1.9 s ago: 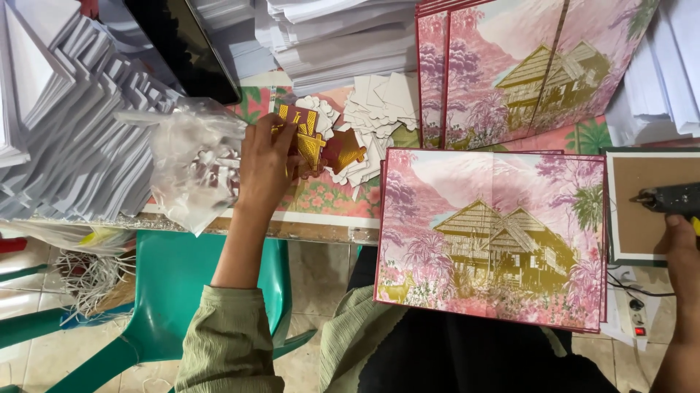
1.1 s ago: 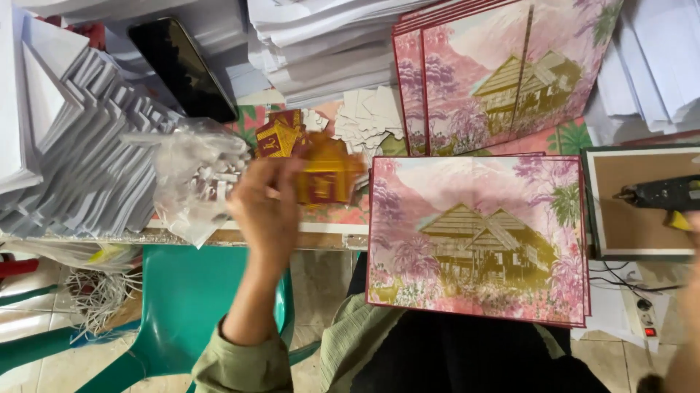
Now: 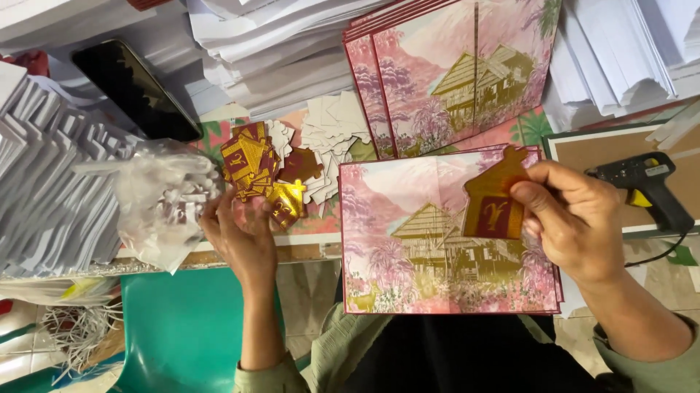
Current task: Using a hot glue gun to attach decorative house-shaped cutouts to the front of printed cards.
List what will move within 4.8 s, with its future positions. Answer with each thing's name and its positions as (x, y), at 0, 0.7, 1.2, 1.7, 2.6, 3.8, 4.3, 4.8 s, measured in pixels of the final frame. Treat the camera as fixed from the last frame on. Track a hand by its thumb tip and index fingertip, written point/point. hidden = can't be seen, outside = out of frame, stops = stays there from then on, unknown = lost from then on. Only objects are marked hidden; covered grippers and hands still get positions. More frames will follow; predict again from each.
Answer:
black hot glue gun: (640, 178) (640, 178) (640, 178) (640, 178) (640, 178) (481, 208) (478, 193) (541, 183)
gold and maroon house cutout: (498, 199) (451, 233) (442, 236) (439, 235) hidden hidden hidden hidden
pink printed card: (470, 76) (470, 76) (470, 76) (470, 76) (462, 218) (447, 232) stops
left hand: (265, 201)/(244, 194) (427, 228)/(423, 219) (424, 231)/(418, 228) (404, 194)/(402, 181) (365, 216)/(327, 169) (357, 215)/(339, 183) (358, 213)/(337, 182) (291, 210)/(252, 191)
right hand: (515, 189)/(513, 193) (474, 235)/(476, 217) (462, 221)/(451, 213) (518, 111)/(522, 113) (588, 210)/(604, 168) (517, 213)/(525, 185) (518, 184)/(524, 164) unknown

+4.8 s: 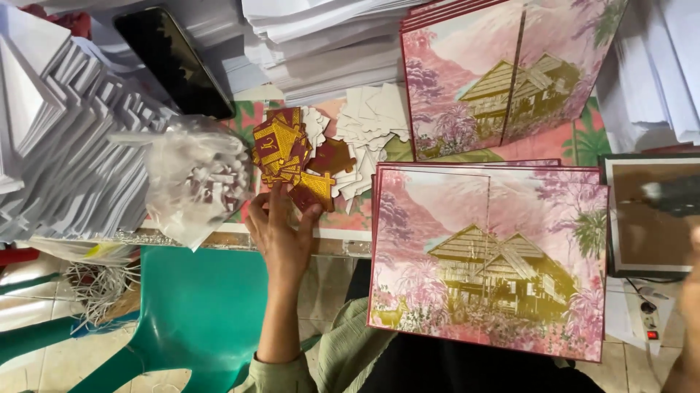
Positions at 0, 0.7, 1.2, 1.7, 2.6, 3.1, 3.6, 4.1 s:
black hot glue gun: (598, 218) outside outside outside outside outside (698, 220) (687, 238)
gold and maroon house cutout: (312, 192) (498, 247) (494, 266) (500, 257) (510, 267) (510, 267) hidden hidden
pink printed card: (512, 79) (512, 79) (512, 79) (512, 79) (515, 82) (584, 166) (492, 269) (495, 260)
left hand: (318, 206)/(280, 182) (456, 266)/(445, 260) (445, 253)/(444, 222) (469, 272)/(474, 236) (435, 116)/(402, 78) (393, 171)/(355, 124) (387, 232)/(377, 194) (474, 334)/(493, 322)

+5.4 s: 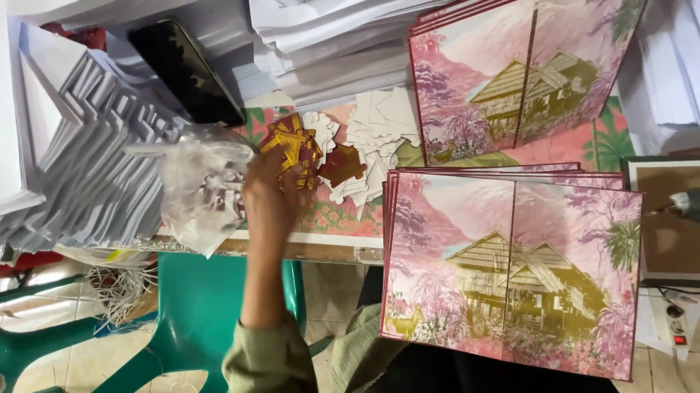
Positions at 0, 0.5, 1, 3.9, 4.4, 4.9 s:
black hot glue gun: hidden outside outside hidden outside (539, 251)
gold and maroon house cutout: hidden (280, 143) (357, 171) (290, 143) (320, 151) (320, 151)
left hand: (297, 165)/(288, 147) (278, 144)/(264, 147) (327, 163)/(329, 168) (282, 149)/(275, 154) (408, 265)/(417, 241) (487, 330)/(504, 318)

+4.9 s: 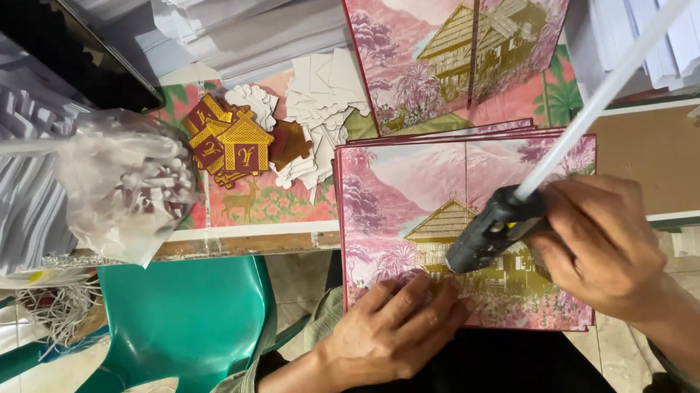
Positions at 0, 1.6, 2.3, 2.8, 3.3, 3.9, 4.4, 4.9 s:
black hot glue gun: (498, 227) (667, 160) (667, 160) (667, 160) (667, 160) (667, 160) (667, 160) (647, 153)
gold and maroon house cutout: (244, 144) (345, 180) (479, 242) (474, 242) (472, 247) (472, 247) hidden hidden
gold and maroon house cutout: hidden hidden hidden hidden hidden hidden (227, 145) (213, 152)
pink printed card: (468, 52) (468, 52) (468, 52) (468, 52) (480, 22) (610, 86) (489, 240) (480, 236)
left hand: (451, 323)/(468, 307) (300, 189)/(287, 186) (452, 227)/(453, 221) (451, 225)/(444, 228) (387, 88)/(353, 41) (387, 136)/(337, 59) (221, 158)/(204, 135) (205, 145)/(200, 154)
right hand: (529, 217)/(549, 201) (635, 208)/(646, 170) (509, 247)/(505, 216) (499, 238)/(488, 216) (543, 53)/(566, 12) (653, 69)/(676, 25) (596, 227)/(616, 191) (628, 173)/(636, 179)

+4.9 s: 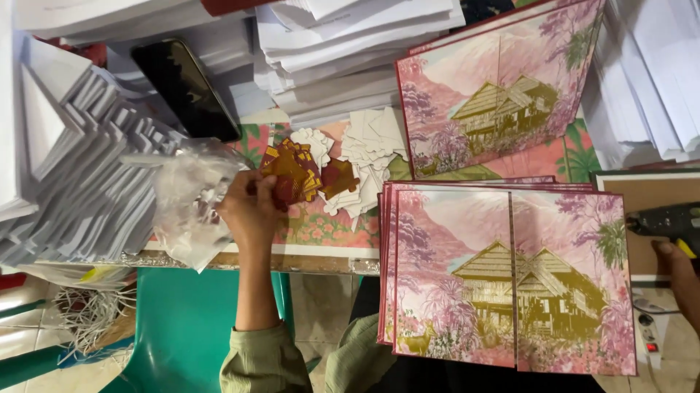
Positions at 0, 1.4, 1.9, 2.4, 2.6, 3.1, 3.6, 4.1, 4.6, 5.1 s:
black hot glue gun: (672, 223) (563, 231) (627, 226) outside outside outside outside outside outside (681, 218)
gold and maroon house cutout: (284, 180) (297, 189) (284, 177) (458, 221) (537, 266) (513, 275) (507, 277) (507, 277) hidden hidden
pink printed card: (499, 93) (499, 93) (499, 93) (499, 93) (499, 93) (499, 93) (499, 93) (528, 69) (503, 278) (502, 270)
left hand: (271, 175)/(265, 182) (491, 356)/(507, 343) (287, 196)/(253, 163) (409, 232)/(403, 216) (499, 271)/(498, 254) (483, 276)/(492, 248) (411, 148)/(405, 126) (412, 120)/(397, 90) (394, 267)/(386, 230) (496, 357)/(503, 336)
right hand: (653, 240)/(661, 247) (609, 224)/(621, 207) unknown

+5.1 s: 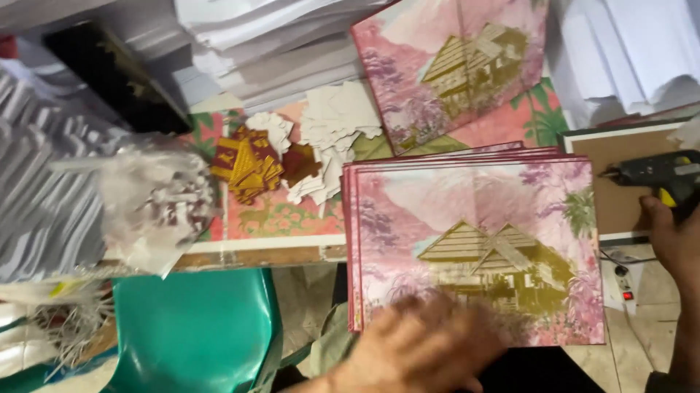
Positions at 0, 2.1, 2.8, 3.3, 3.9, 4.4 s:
black hot glue gun: (658, 174) (675, 165) stops
gold and maroon house cutout: (233, 159) (354, 201) (504, 243) (484, 252) (478, 250) (472, 255)
left hand: (469, 345)/(476, 321) (319, 208)/(307, 217) (453, 252)/(445, 211) (462, 246)/(454, 236) (459, 245)/(463, 223) (372, 119)/(359, 92)
right hand: (652, 198)/(662, 193) (574, 247)/(574, 190) (542, 246)/(542, 210) (513, 251)/(516, 223) (498, 238)/(493, 221) (532, 75)/(544, 43)

